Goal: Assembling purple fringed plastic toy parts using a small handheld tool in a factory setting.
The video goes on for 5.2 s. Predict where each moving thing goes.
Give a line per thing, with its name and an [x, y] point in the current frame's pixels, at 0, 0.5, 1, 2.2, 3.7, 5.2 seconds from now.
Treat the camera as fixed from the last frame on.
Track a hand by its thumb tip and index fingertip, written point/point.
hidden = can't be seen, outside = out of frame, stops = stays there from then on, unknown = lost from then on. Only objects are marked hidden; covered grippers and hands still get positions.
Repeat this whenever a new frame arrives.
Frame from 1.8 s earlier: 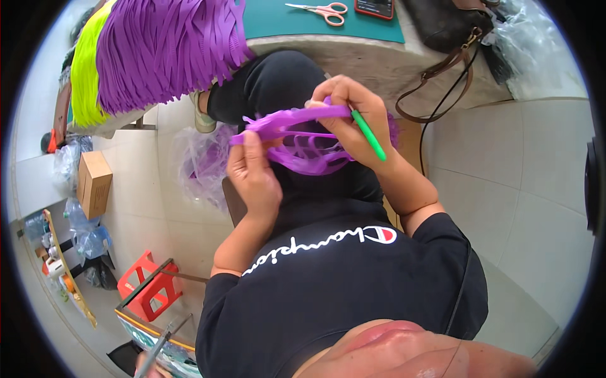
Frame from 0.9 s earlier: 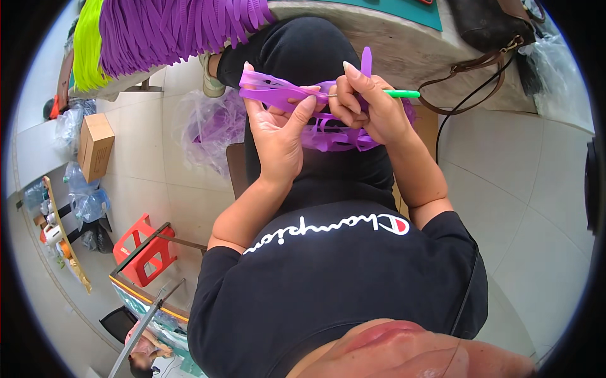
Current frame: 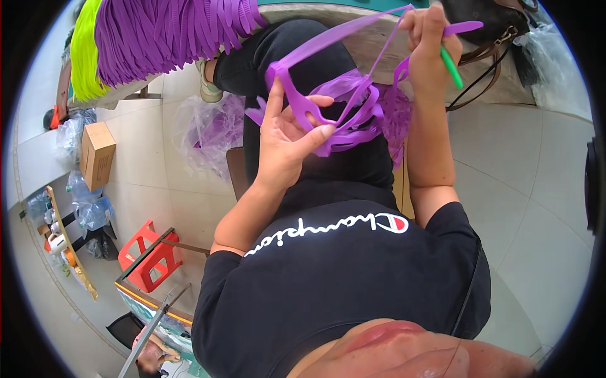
green-handled pick tool: [448, 61] [395, 78] [379, 77] [345, 139] [391, 111] [544, 204]
purple molded strap sheet: [352, 121] [352, 121] [352, 121] [352, 121] [317, 125] [304, 119]
purple slotted strap bunch: [312, 110] [300, 104] [297, 136] [264, 119] [322, 114] [462, 158]
left hand: [328, 128]/[278, 68] [267, 113]/[232, 83] [274, 144]/[209, 99] [248, 115]/[217, 87] [315, 150]/[313, 134] [300, 160]/[298, 149]
right hand: [442, 12]/[412, 33] [350, 66]/[367, 74] [327, 93]/[354, 86] [303, 126]/[321, 123] [332, 63]/[325, 83] [577, 165]/[558, 136]

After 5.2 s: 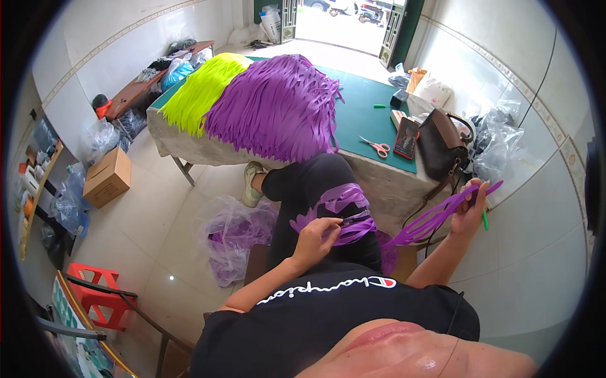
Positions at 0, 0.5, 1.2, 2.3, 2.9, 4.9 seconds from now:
green-handled pick tool: [484, 217] [397, 108] [439, 83] [440, 45] hidden hidden
purple slotted strap bunch: [431, 218] [344, 170] [361, 156] [358, 143] [296, 110] hidden
left hand: [340, 232]/[340, 226] [345, 208]/[359, 196] [323, 217]/[325, 202] [312, 214]/[319, 224] [266, 154]/[272, 156] unknown
right hand: [489, 184]/[473, 182] [362, 80]/[347, 104] [408, 53]/[396, 56] [406, 25]/[410, 33] [340, 24]/[337, 25] unknown

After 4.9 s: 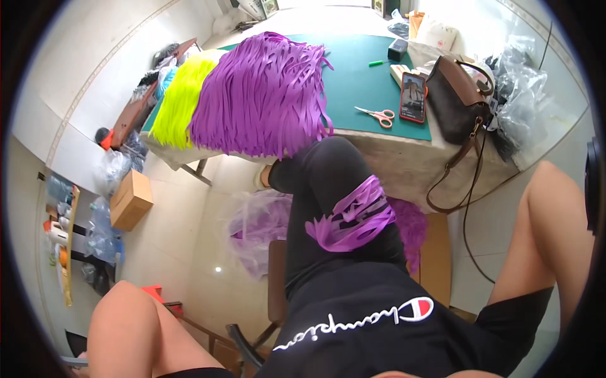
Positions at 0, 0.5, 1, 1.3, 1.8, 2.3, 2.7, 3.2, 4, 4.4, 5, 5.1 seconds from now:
green-handled pick tool: hidden hidden [416, 204] [401, 209] [397, 168] [404, 213] [405, 206] [420, 204] [432, 202] [417, 210] [402, 209] [395, 222]
purple molded strap sheet: [353, 221] [353, 221] [353, 221] [360, 224] [375, 230] [362, 222] [360, 222] [372, 222] [368, 232] stops

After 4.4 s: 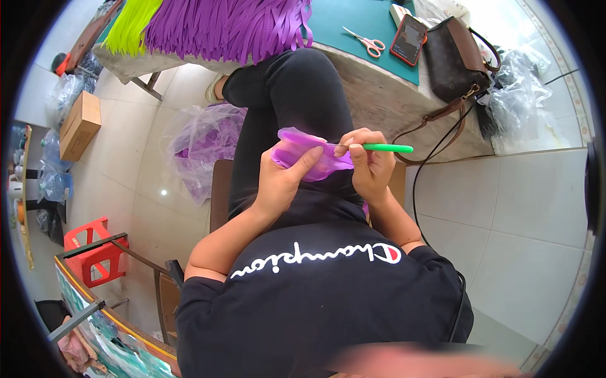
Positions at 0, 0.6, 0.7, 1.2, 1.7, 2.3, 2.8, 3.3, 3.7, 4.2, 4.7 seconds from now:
green-handled pick tool: [381, 147] [365, 143] [354, 156] [379, 101] [366, 148] [363, 154] [375, 145] [377, 155] [377, 155] [437, 127] [376, 139]
purple molded strap sheet: [314, 157] [320, 158] [317, 158] [326, 163] [317, 158] [314, 155] [313, 156] [313, 156] [314, 157] [332, 171] [319, 159]
left hand: [318, 149]/[321, 145] [326, 155]/[322, 142] [328, 156]/[321, 142] [336, 171]/[333, 172] [319, 149]/[319, 145] [327, 155]/[326, 151] [319, 149]/[323, 141] [320, 150]/[323, 141] [320, 149]/[324, 142] [334, 180]/[336, 173] [324, 153]/[325, 149]
right hand: [350, 146]/[349, 142] [350, 127]/[346, 129] [333, 146]/[334, 145] [363, 80]/[358, 88] [340, 143]/[336, 142] [339, 144]/[335, 130] [351, 140]/[347, 142] [348, 150]/[346, 149] [347, 150]/[345, 150] [411, 101]/[407, 100] [351, 133]/[343, 135]

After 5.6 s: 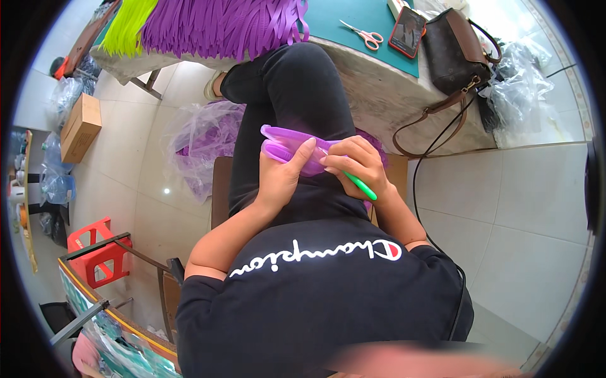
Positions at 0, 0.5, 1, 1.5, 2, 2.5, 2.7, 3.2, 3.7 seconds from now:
green-handled pick tool: [357, 182] [358, 156] [404, 149] [428, 151] [396, 176] [398, 171] [438, 166] [465, 142] [471, 125]
purple molded strap sheet: [303, 153] [304, 152] [329, 154] [329, 136] [297, 136] [344, 154] [359, 148] [361, 152] [354, 158]
purple slotted strap: hidden hidden hidden [362, 138] [332, 153] [339, 138] [379, 131] [400, 123] [393, 119]
left hand: [311, 141]/[315, 144] [311, 143]/[312, 145] [310, 153]/[311, 134] [290, 140]/[264, 114] [346, 159]/[351, 158] [339, 141]/[341, 137] [325, 137]/[329, 132] [302, 145]/[299, 136] [356, 152]/[349, 156]
right hand: [328, 166]/[328, 160] [339, 153]/[340, 153] [364, 146]/[384, 146] [400, 128]/[409, 136] [346, 153]/[373, 157] [360, 141]/[382, 149] [411, 132]/[417, 140] [462, 108]/[459, 115] [462, 86]/[458, 92]

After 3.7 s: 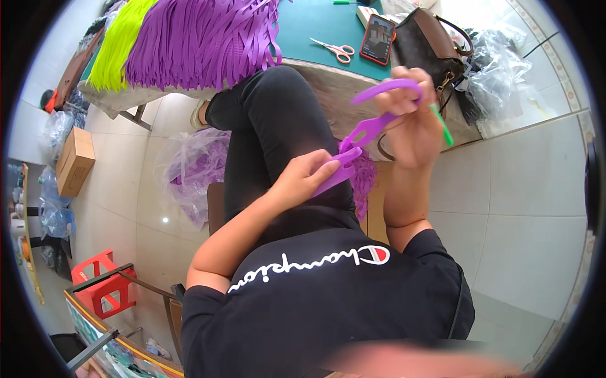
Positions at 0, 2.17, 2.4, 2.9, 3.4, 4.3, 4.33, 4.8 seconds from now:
green-handled pick tool: [441, 125] hidden [560, 85] outside outside [363, 0] [374, 8] [502, 226]
purple molded strap sheet: [336, 172] [296, 168] [310, 168] [310, 168] [310, 168] [300, 170] [301, 170] [305, 141]
purple slotted strap: [366, 130] [493, 108] [476, 76] [283, 3] hidden hidden hidden hidden
left hand: [338, 166]/[332, 170] [253, 158]/[250, 155] [312, 145]/[305, 116] [272, 104]/[277, 99] [171, 69]/[162, 70] [242, 203]/[235, 197] [239, 198]/[232, 194] [263, 151]/[244, 128]
right hand: [427, 88]/[424, 95] [563, 74]/[563, 76] unknown

